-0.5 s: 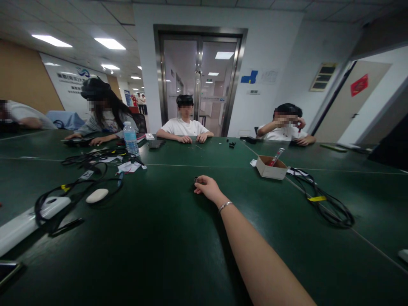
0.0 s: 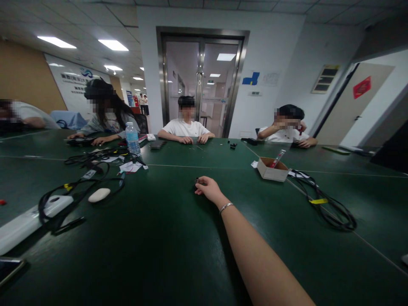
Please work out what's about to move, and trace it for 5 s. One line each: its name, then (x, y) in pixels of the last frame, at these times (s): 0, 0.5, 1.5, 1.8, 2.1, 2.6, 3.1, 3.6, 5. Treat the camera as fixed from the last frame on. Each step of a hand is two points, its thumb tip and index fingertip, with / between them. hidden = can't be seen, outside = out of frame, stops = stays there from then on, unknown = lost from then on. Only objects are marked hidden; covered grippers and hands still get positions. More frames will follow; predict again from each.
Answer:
right hand: (196, 185)/(195, 182) (196, 187)/(195, 183) (200, 182)/(199, 179) (202, 183)/(202, 176) (204, 181)/(202, 176) (204, 180)/(202, 176) (202, 182)/(201, 177) stops

